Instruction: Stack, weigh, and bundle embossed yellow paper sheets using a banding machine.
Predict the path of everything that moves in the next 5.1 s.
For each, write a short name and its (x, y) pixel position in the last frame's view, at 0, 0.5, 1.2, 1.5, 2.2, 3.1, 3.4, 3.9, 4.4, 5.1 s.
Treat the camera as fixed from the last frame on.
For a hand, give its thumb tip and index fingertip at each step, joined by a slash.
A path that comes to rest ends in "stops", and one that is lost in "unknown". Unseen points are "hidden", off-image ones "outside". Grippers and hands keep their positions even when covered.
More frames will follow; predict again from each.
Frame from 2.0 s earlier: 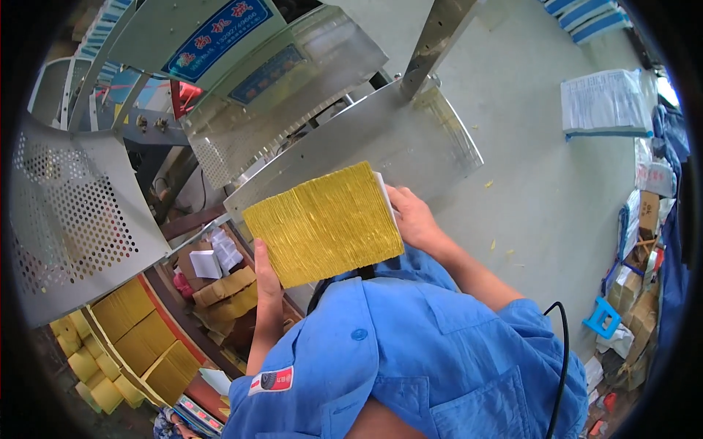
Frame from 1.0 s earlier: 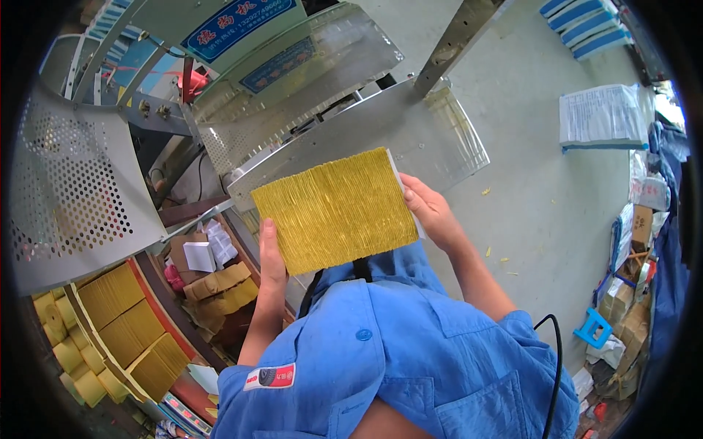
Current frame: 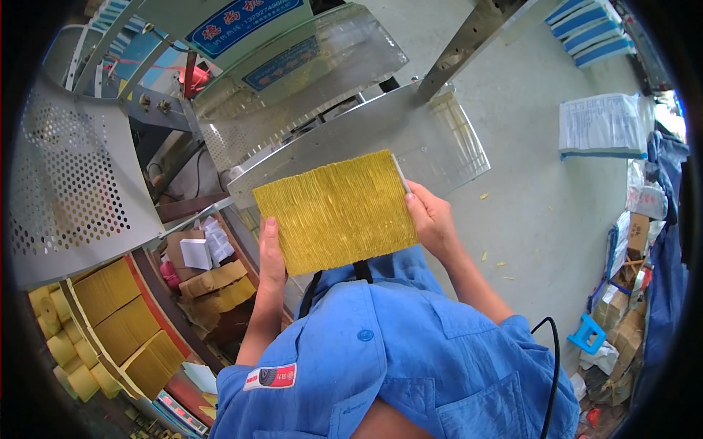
yellow paper stack (first bundle): (336, 213) (338, 213) (336, 214) (334, 214) (343, 215) (346, 114) (351, 93) (354, 96) stops
left hand: (270, 220)/(283, 207) (269, 221)/(282, 207) (267, 221)/(284, 208) (268, 221)/(284, 208) (275, 214)/(304, 204) (286, 137)/(294, 127) (300, 98)/(315, 95) (304, 106)/(305, 92) (315, 110)/(314, 94) (317, 109)/(321, 103)
right hand: (410, 197)/(400, 183) (423, 185)/(414, 182) (406, 190)/(398, 179) (405, 189)/(395, 179) (403, 190)/(389, 180) (400, 69)/(380, 71) (397, 54)/(376, 63) (405, 55)/(385, 58) (409, 63)/(389, 56) (403, 64)/(381, 72)

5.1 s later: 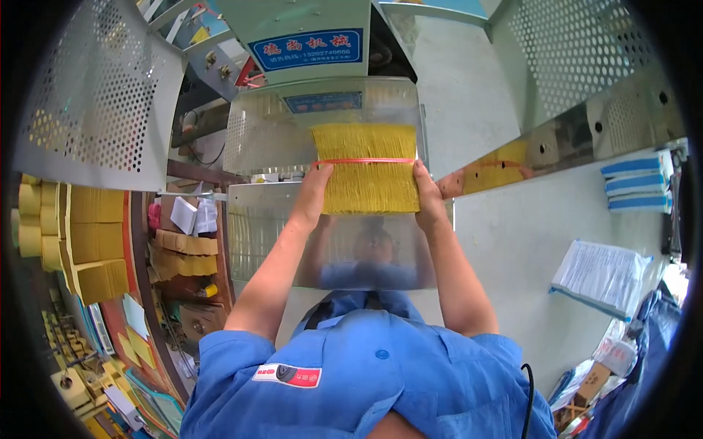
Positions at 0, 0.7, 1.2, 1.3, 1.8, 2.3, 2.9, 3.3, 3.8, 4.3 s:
yellow paper stack (first bundle): (368, 169) (358, 177) (332, 230) (336, 230) (323, 255) (471, 372) (531, 378) (570, 329) (574, 278) (553, 255)
white cover sheet: hidden hidden hidden hidden (369, 233) (497, 376) hidden hidden hidden hidden
left hand: (325, 167)/(335, 160) (319, 177)/(328, 170) (275, 237)/(285, 241) (258, 223)/(278, 227) (276, 231)/(301, 231) (459, 325)/(464, 332) (549, 343)/(539, 352) (590, 297)/(579, 303) (582, 263)/(574, 259) (555, 248)/(551, 241)
right hand: (419, 161)/(400, 157) (410, 167)/(398, 156) (393, 231)/(393, 237) (412, 228)/(406, 230) (371, 250)/(372, 237) (488, 386)/(495, 374) (527, 397)/(527, 388) (563, 346)/(557, 338) (571, 292)/(565, 287) (553, 269)/(548, 266)

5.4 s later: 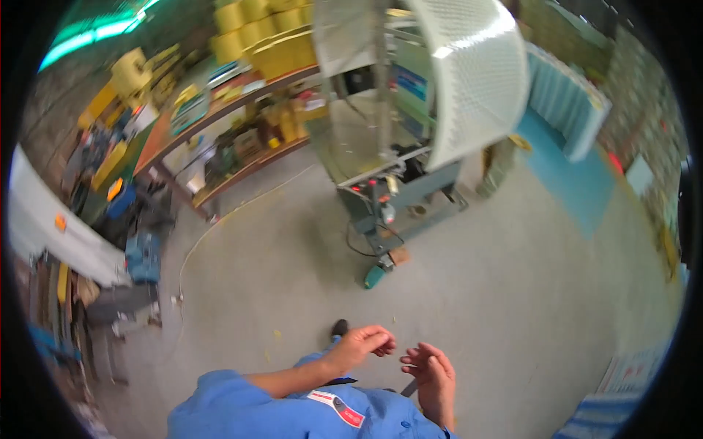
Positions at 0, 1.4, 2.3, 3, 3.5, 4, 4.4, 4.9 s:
left hand: (383, 336)/(393, 342) (247, 97)/(246, 92) (251, 93)/(251, 94) (258, 92)/(258, 93) (258, 92)/(258, 92) (261, 99)/(260, 94) stops
right hand: (431, 358)/(422, 346) (260, 98)/(256, 102) (258, 87)/(260, 90) (270, 96)/(272, 95) stops

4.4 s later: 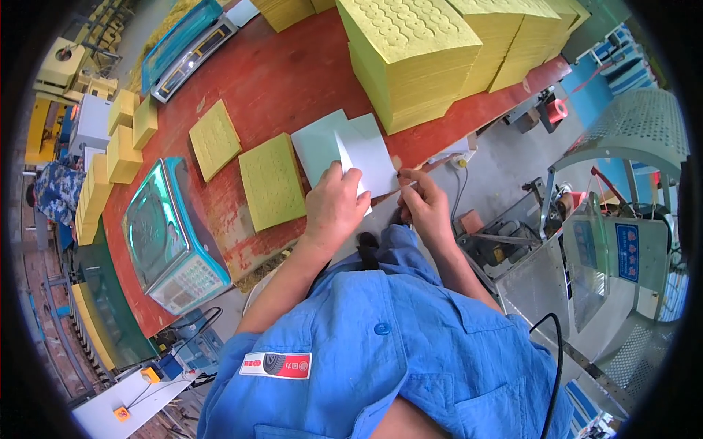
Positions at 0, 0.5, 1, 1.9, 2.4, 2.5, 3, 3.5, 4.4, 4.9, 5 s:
yellow paper stack (second bundle): (408, 63) (408, 63) (408, 63) (408, 63) (408, 63) (408, 63) (408, 63) (408, 63) (408, 63) (392, 70) (391, 73)
creased white cover sheet: (349, 156) (366, 150) (366, 150) (356, 150) (319, 174) (286, 189) (386, 9) (390, 27) (399, 17) (392, 41) (394, 45)
white cover sheet: (376, 156) hidden hidden (376, 152) (361, 172) (351, 167) (460, 146) (492, 101) (479, 103) (488, 108) (487, 114)
left hand: (366, 197)/(355, 182) (378, 198)/(364, 181) (368, 198)/(358, 181) (370, 172)/(366, 173) (327, 203)/(331, 178) (285, 209)/(267, 162) (354, 5)/outside (349, 20)/(346, 5) (363, 15)/(360, 20) (400, 12)/outside (402, 16)/outside
right hand: (406, 189)/(401, 177) (398, 187)/(391, 179) (404, 193)/(393, 181) (387, 181)/(377, 183) (374, 166)/(374, 160) (384, 174)/(383, 166) (497, 179)/(508, 145) (528, 125)/(521, 95) (514, 120)/(501, 99) (503, 120)/(493, 110) (502, 124)/(493, 114)

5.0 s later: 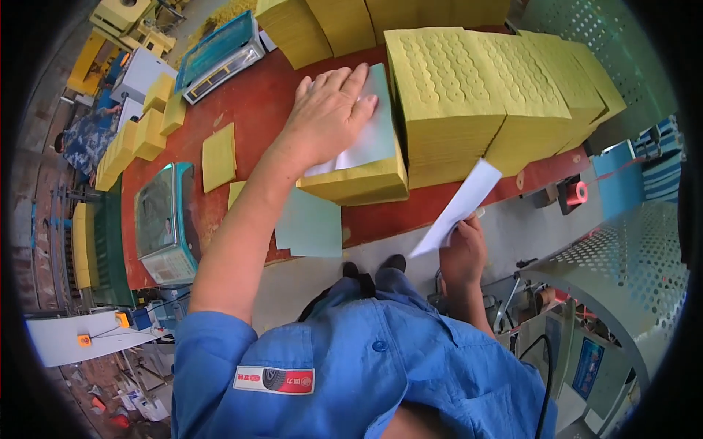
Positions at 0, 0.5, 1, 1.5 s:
yellow paper stack (second bundle): (354, 156) (353, 215) (356, 225) (439, 345)
creased white cover sheet: (360, 130) (367, 213) (337, 217) (418, 341)
white cover sheet: (457, 207) (433, 236) (418, 219) (471, 384)
left hand: (372, 101)/(358, 68) (382, 189)/(375, 136) (344, 196)/(347, 140) (431, 343)/(467, 305)
right hand: (464, 224)/(458, 211) (439, 243)/(433, 232) (414, 250)/(411, 244) (459, 400)/(463, 391)

